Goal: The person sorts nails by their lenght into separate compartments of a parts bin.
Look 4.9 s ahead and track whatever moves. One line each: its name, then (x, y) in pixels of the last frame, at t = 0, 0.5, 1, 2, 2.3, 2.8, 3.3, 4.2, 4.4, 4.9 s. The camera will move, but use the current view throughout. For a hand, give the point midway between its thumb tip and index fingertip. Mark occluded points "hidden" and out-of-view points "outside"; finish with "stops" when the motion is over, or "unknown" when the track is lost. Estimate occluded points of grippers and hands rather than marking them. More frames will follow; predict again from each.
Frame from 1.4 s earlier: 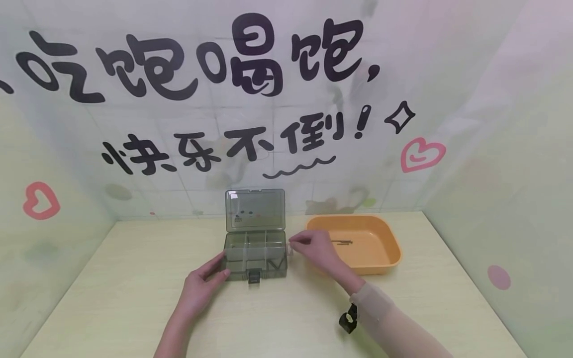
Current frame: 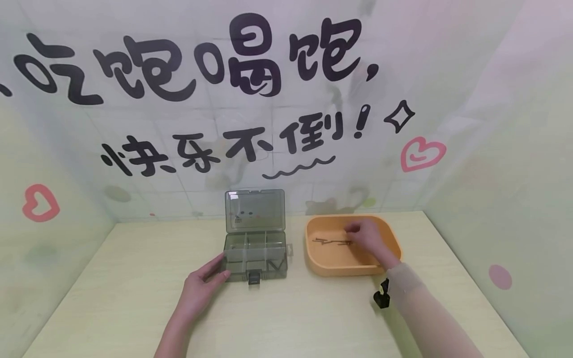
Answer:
long dark metal nail: (340, 241) (341, 241) (339, 238) (340, 237) (337, 236) (329, 236) (317, 234) (286, 245) (283, 245) (278, 249)
right hand: (338, 233) (339, 239) (338, 242) (337, 242) (334, 240) (327, 238) (314, 236) (287, 247) (283, 248) (277, 251)

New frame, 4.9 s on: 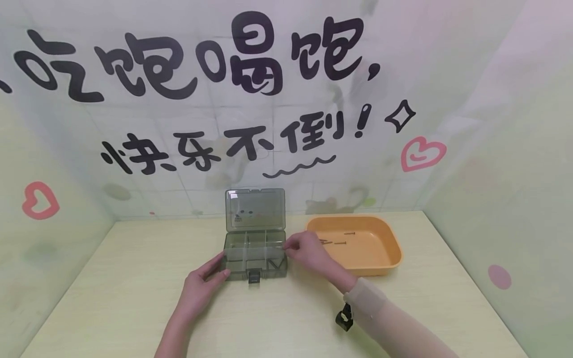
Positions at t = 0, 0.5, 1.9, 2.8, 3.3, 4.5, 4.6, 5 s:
long dark metal nail: (278, 248) (277, 263) (277, 263) (277, 263) hidden hidden hidden hidden
dark metal nail: (340, 243) (340, 243) (340, 243) (340, 243) (339, 242) (335, 235) (334, 234) (326, 233)
right hand: (278, 250) (275, 249) (321, 234) (335, 240) (333, 242) (331, 235) (330, 234) (323, 234)

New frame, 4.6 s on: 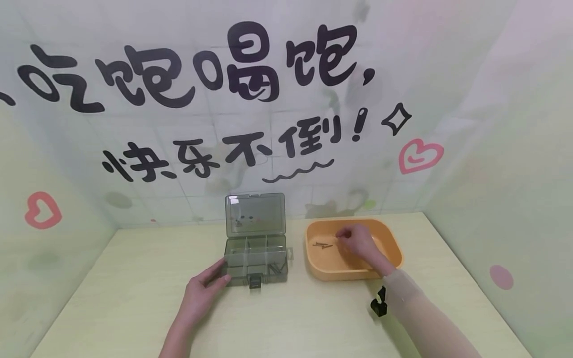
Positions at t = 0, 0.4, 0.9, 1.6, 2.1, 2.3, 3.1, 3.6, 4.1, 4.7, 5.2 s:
dark metal nail: (333, 237) (326, 236) (314, 237) (283, 236) (268, 244) (263, 250) (260, 251) hidden hidden hidden hidden
right hand: (330, 238) (323, 237) (309, 239) (280, 240) (264, 247) (259, 250) (256, 251) (275, 241) (316, 224) (339, 227) (344, 233)

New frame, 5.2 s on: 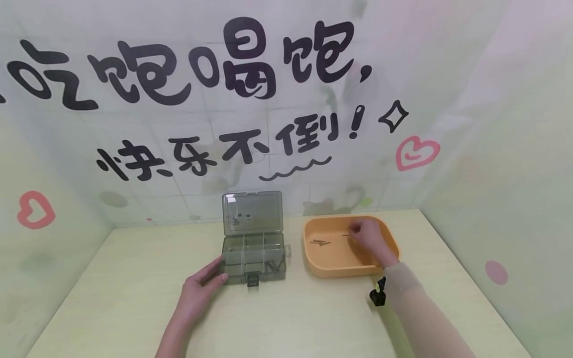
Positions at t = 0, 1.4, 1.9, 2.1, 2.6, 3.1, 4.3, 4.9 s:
short dark metal nail: (346, 236) (344, 238) (343, 238) (340, 235) (325, 234) (312, 234) (261, 247) (249, 254)
right hand: (341, 231) (337, 239) (335, 237) (333, 237) (321, 236) (308, 236) (261, 249) (247, 256)

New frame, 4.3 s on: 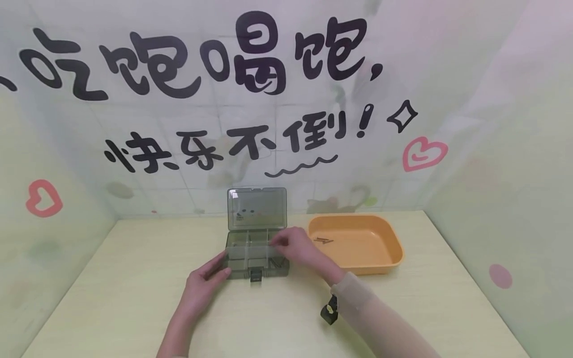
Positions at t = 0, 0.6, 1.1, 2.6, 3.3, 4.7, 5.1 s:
short dark metal nail: (267, 244) (254, 250) (253, 249) hidden hidden hidden hidden
right hand: (265, 246) (251, 252) (251, 252) (311, 226) (321, 238) (318, 244) (317, 242)

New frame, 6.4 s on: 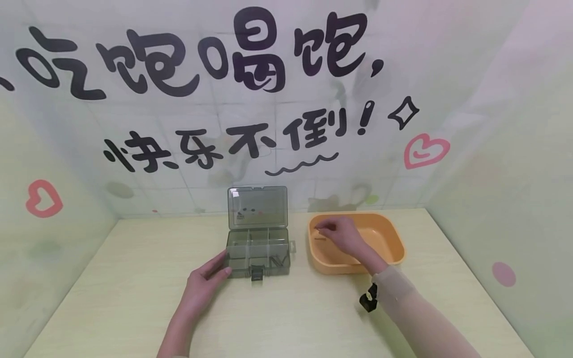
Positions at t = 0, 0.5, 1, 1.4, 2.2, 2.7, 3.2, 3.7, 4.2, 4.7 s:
short dark metal nail: (314, 228) (301, 231) (285, 238) (275, 243) (256, 249) (254, 248) hidden hidden hidden hidden
right hand: (309, 230) (297, 232) (282, 239) (272, 245) (250, 250) (250, 248) (290, 230) (312, 231) (314, 239) (313, 241)

